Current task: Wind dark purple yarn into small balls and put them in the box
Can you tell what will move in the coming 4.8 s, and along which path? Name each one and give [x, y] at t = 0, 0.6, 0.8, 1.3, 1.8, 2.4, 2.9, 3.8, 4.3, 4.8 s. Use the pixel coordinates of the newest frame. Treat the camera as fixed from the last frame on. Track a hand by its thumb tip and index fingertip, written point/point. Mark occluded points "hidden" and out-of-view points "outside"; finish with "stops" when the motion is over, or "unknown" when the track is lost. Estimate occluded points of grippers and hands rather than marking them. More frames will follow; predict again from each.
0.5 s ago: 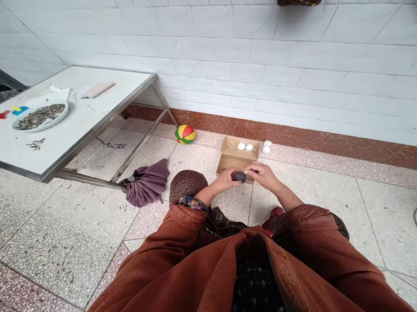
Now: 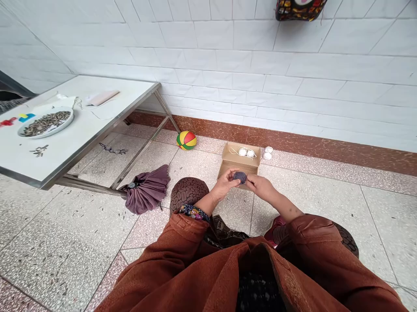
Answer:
dark purple yarn ball: [240, 178] [246, 191] [241, 181] [239, 181] [244, 191] [243, 187] [237, 185] [236, 185] [245, 196] [236, 186]
left hand: [242, 182]/[240, 171] [245, 198]/[248, 176] [243, 186]/[244, 176] [243, 184]/[242, 177] [247, 196]/[250, 188] [243, 189]/[243, 181] [239, 187]/[236, 180] [238, 187]/[235, 179] [245, 200]/[244, 188] [240, 191]/[236, 181]
right hand: [245, 183]/[245, 185] [245, 180]/[244, 184] [247, 182]/[247, 186] [245, 187]/[244, 189] [244, 184]/[244, 187] [247, 180]/[247, 184] [239, 197]/[238, 198] [238, 196]/[239, 199] [246, 184]/[246, 188] [237, 203]/[240, 207]

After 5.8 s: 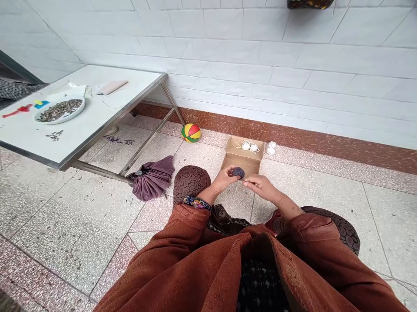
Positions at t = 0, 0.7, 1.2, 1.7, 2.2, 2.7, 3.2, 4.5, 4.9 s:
dark purple yarn ball: [238, 173] [237, 170] [248, 183] [235, 170] [248, 179] [239, 175] [242, 175] [240, 178] [244, 178]
left hand: [242, 180]/[240, 169] [239, 175]/[235, 164] [246, 189]/[248, 170] [239, 177]/[238, 165] [246, 186]/[250, 171] [242, 182]/[239, 169] [242, 181]/[242, 170] [244, 187]/[242, 175] [245, 185]/[242, 168]
right hand: [244, 183]/[244, 187] [240, 190]/[241, 194] [249, 173]/[246, 177] [239, 194]/[243, 199] [250, 173]/[248, 177] [242, 187]/[243, 192] [246, 177]/[245, 180] stops

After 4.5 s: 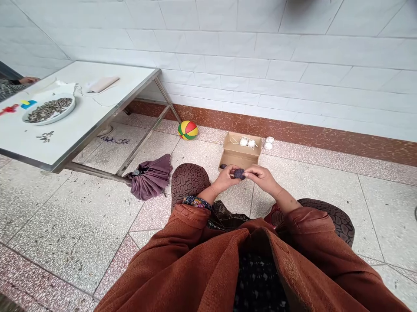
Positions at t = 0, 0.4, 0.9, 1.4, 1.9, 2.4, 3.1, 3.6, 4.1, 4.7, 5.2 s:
dark purple yarn ball: [238, 174] [243, 173] [241, 177] [240, 172] [244, 179] [236, 169] [229, 162] [244, 158] [242, 148] stops
left hand: [242, 182]/[240, 171] [243, 180]/[240, 164] [242, 185]/[240, 167] [242, 180]/[237, 162] [245, 187]/[243, 175] [241, 176]/[233, 167] [232, 165]/[226, 161] [243, 165]/[241, 155] [245, 156]/[243, 144] stops
right hand: [244, 175]/[243, 177] [245, 173]/[243, 175] [245, 173]/[243, 175] [243, 178]/[241, 180] [246, 171]/[245, 175] [239, 185]/[239, 188] [239, 184]/[240, 186] [247, 151]/[246, 156] [245, 155]/[243, 158] stops

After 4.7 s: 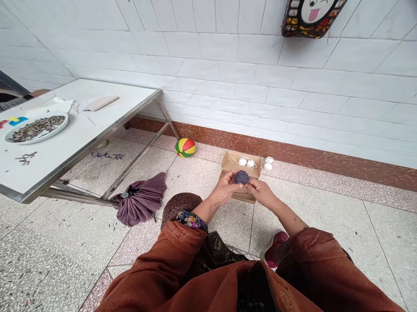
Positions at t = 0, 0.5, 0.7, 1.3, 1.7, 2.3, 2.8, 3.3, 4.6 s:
dark purple yarn ball: [241, 179] [241, 177] [243, 178] [251, 193] [255, 198] [241, 178] [246, 186] [250, 191] [243, 180]
left hand: [245, 185]/[243, 172] [245, 186]/[242, 172] [243, 181]/[243, 173] [251, 194]/[250, 184] [253, 197]/[253, 193] [243, 180]/[241, 173] [249, 189]/[250, 181] [250, 194]/[250, 183] [244, 184]/[240, 175]
right hand: [245, 183]/[246, 188] [246, 186]/[245, 190] [248, 186]/[247, 189] [250, 179]/[251, 182] [253, 174]/[254, 177] [246, 183]/[245, 185] [250, 180]/[249, 182] [249, 178]/[251, 181] [245, 184]/[244, 187]

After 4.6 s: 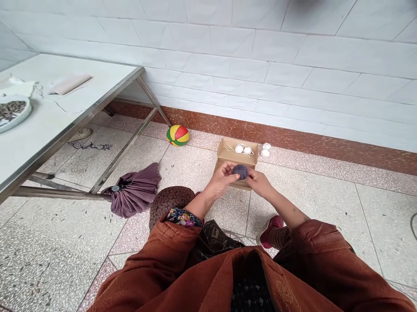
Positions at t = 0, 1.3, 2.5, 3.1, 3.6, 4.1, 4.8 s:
dark purple yarn ball: [240, 172] [241, 179] [245, 183] [235, 171] [243, 177] [236, 170] [245, 179]
left hand: [241, 176]/[236, 167] [243, 185]/[241, 172] [243, 188]/[246, 169] [236, 174]/[236, 164] [246, 182]/[248, 173] [239, 174]/[234, 164] [246, 186]/[243, 175]
right hand: [241, 176]/[241, 179] [245, 175]/[243, 178] [245, 172]/[244, 175] [239, 184]/[240, 187] [245, 170]/[244, 173] [241, 176]/[241, 180] [246, 169]/[246, 173]

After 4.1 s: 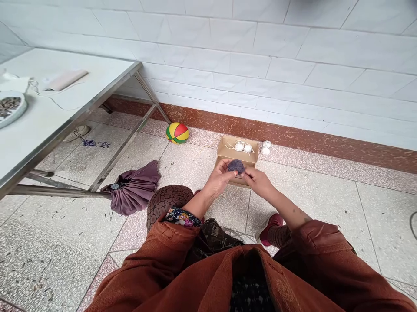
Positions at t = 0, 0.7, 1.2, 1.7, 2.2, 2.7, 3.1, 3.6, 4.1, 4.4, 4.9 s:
dark purple yarn ball: [236, 168] [245, 178] [234, 170] [244, 179] [234, 169] [243, 175] [233, 168] [244, 178] [233, 167] [238, 177] [238, 173]
left hand: [238, 173]/[234, 163] [246, 185]/[243, 174] [239, 176]/[232, 166] [246, 184]/[242, 175] [239, 175]/[232, 165] [244, 181]/[240, 169] [238, 175]/[233, 163] [245, 185]/[243, 169] [237, 174]/[235, 161] [241, 186]/[240, 166] [239, 178]/[238, 166]
right hand: [241, 175]/[241, 179] [246, 168]/[246, 172] [240, 178]/[239, 181] [244, 169]/[245, 173] [241, 176]/[240, 178] [244, 169]/[244, 173] [238, 181]/[237, 183] [245, 167]/[246, 171] [238, 179]/[237, 181] [241, 174]/[241, 176] [243, 174]/[241, 176]

